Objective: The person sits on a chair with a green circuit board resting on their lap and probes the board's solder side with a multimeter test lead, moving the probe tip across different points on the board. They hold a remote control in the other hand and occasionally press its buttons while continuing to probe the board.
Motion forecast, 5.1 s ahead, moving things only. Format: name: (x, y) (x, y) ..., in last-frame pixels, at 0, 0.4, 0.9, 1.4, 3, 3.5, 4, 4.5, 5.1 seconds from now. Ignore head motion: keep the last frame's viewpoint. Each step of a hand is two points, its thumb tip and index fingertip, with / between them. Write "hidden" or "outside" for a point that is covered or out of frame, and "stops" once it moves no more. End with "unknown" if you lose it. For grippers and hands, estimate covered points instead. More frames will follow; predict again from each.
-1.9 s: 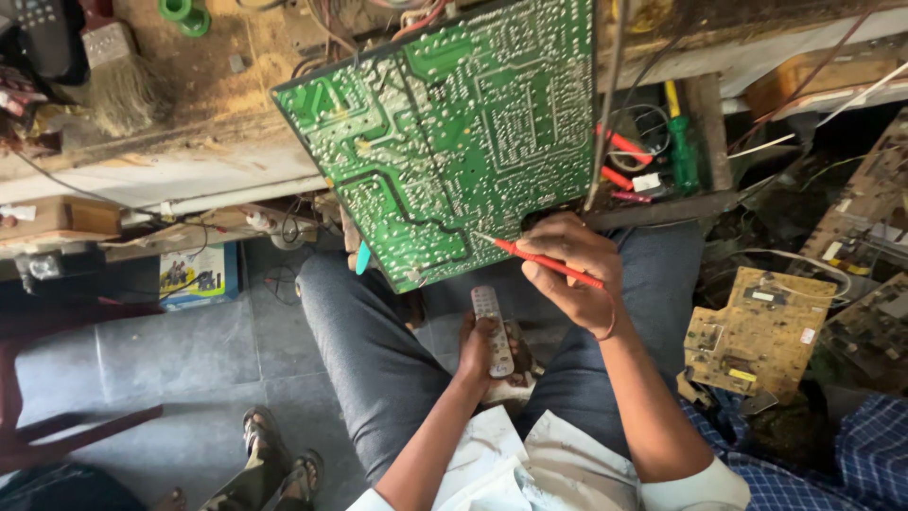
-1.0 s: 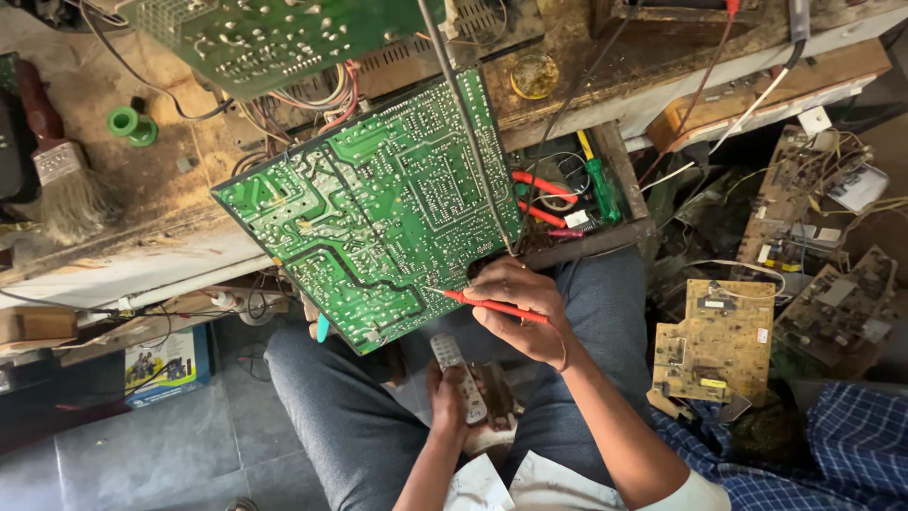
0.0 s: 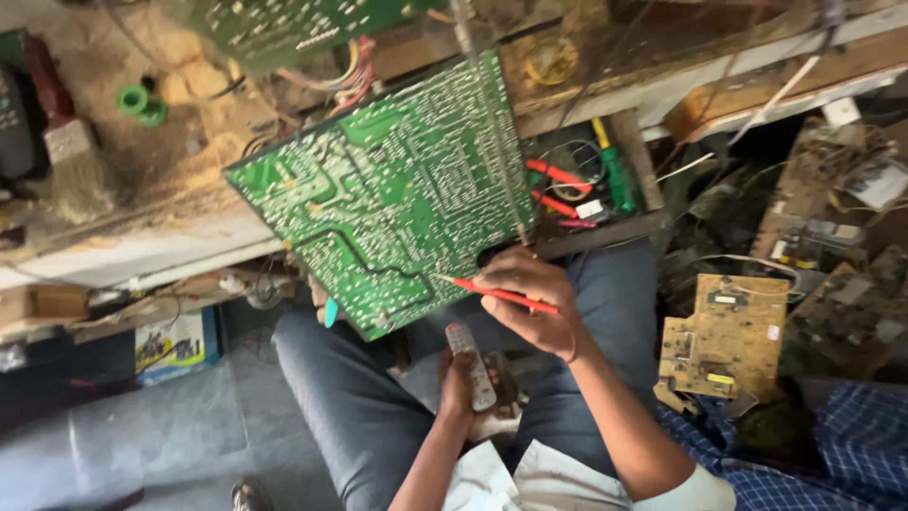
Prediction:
red multimeter test probe: (501, 294) (499, 295) (558, 301) (597, 129) hidden (578, 139) (570, 136) stops
right hand: (487, 298)/(481, 283) (485, 300)/(480, 282) (552, 311)/(536, 283) (571, 115)/(573, 72) unknown

